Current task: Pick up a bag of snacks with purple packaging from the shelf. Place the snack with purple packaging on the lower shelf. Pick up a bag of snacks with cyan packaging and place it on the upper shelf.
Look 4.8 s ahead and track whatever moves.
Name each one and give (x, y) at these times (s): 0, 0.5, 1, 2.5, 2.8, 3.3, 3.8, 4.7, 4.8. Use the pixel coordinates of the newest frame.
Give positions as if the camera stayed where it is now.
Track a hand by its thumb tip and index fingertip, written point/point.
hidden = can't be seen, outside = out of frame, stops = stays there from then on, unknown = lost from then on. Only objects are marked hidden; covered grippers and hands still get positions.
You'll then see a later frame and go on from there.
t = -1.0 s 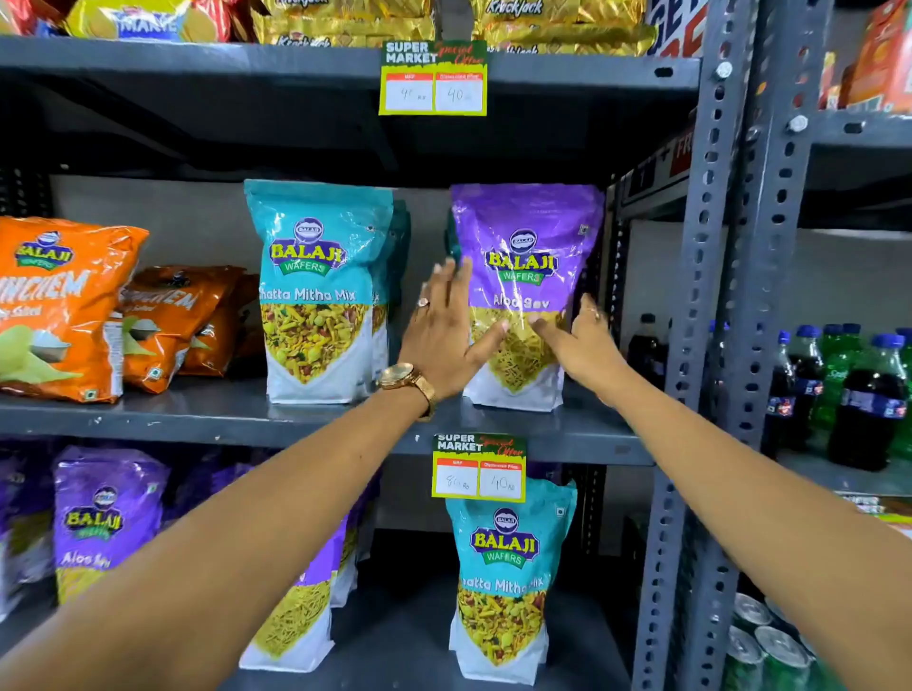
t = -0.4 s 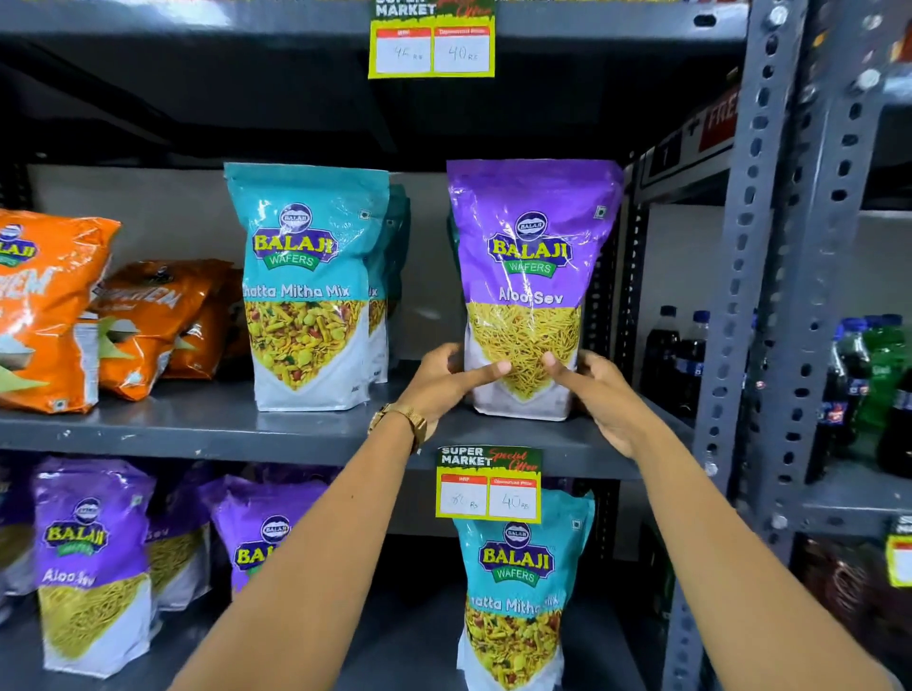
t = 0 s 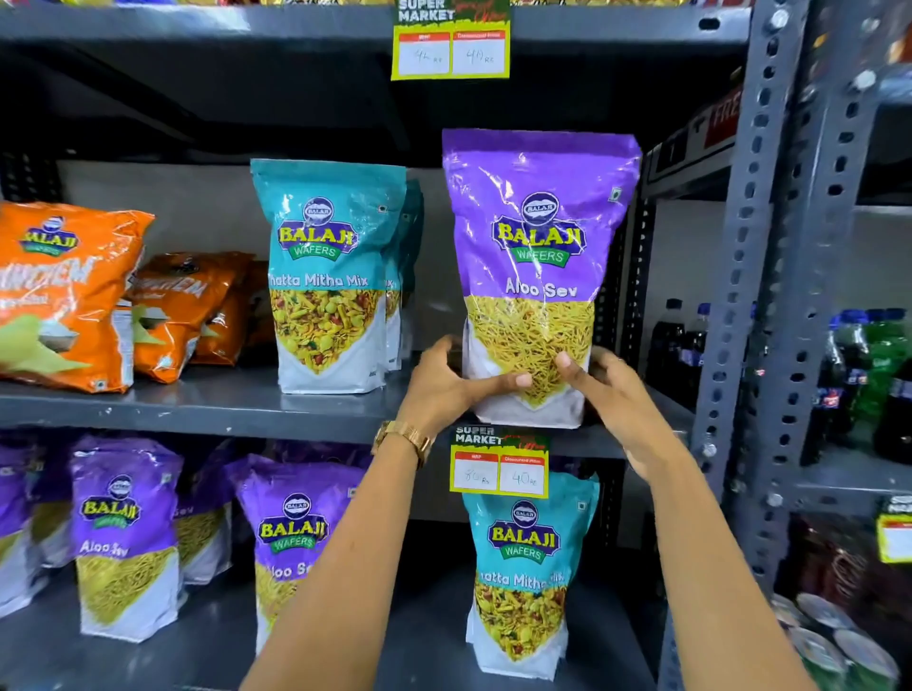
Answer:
purple Balaji Aloo Sev bag: (534, 279) (505, 390) (425, 591) (413, 572) stops
cyan Balaji Khatta Mitha Mix bag: (523, 570) (523, 570) (523, 570) (524, 562) (533, 575) (555, 614) (602, 632) (561, 275) (552, 276)
left hand: (530, 381)/(493, 347) (489, 562)/(445, 496) outside/(387, 617) (516, 631)/(483, 581) (519, 643)/(491, 597) (531, 679)/(503, 634) outside/(532, 665) (543, 349)/(508, 345) (535, 339)/(504, 337)
right hand: (560, 358)/(549, 345) (534, 536)/(529, 481) outside/(461, 628) (527, 607)/(565, 582) (542, 639)/(571, 599) (565, 684)/(597, 650) outside (586, 342)/(606, 316) (576, 335)/(590, 315)

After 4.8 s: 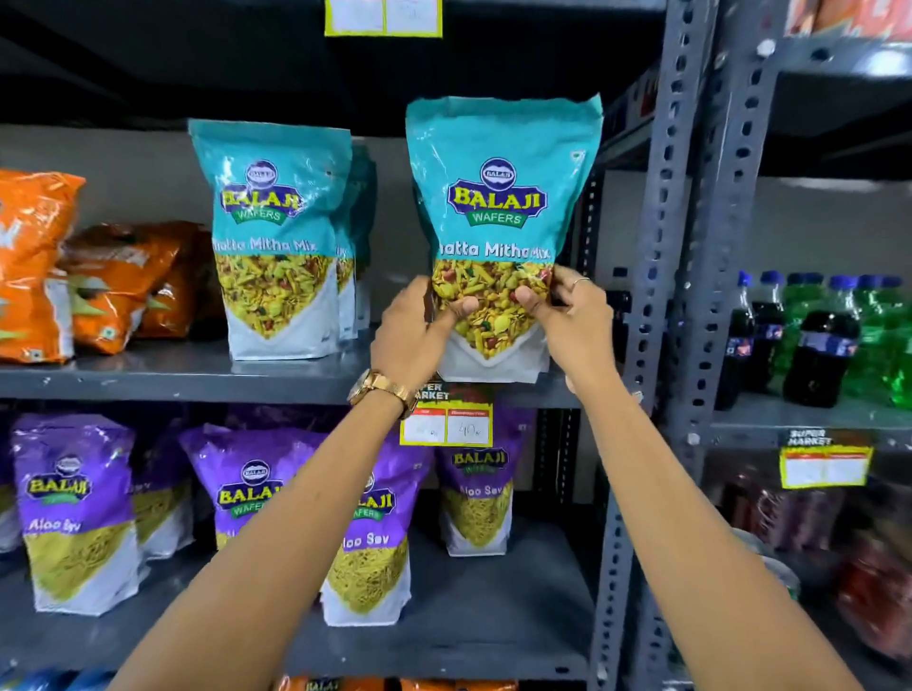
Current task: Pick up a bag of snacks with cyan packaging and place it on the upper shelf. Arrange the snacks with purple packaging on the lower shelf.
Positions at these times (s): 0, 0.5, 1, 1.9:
purple Balaji Aloo Sev bag: (372, 531) (372, 531) (372, 531) (362, 516)
cyan Balaji Khatta Mitha Mix bag: (496, 239) (480, 245) (482, 243) (480, 282)
left hand: (475, 295)/(448, 297) (467, 289)/(436, 290) (457, 291)/(429, 287) (349, 549)/(339, 550)
right hand: (514, 291)/(529, 274) (502, 292)/(512, 269) (507, 294)/(527, 272) (395, 556)/(418, 535)

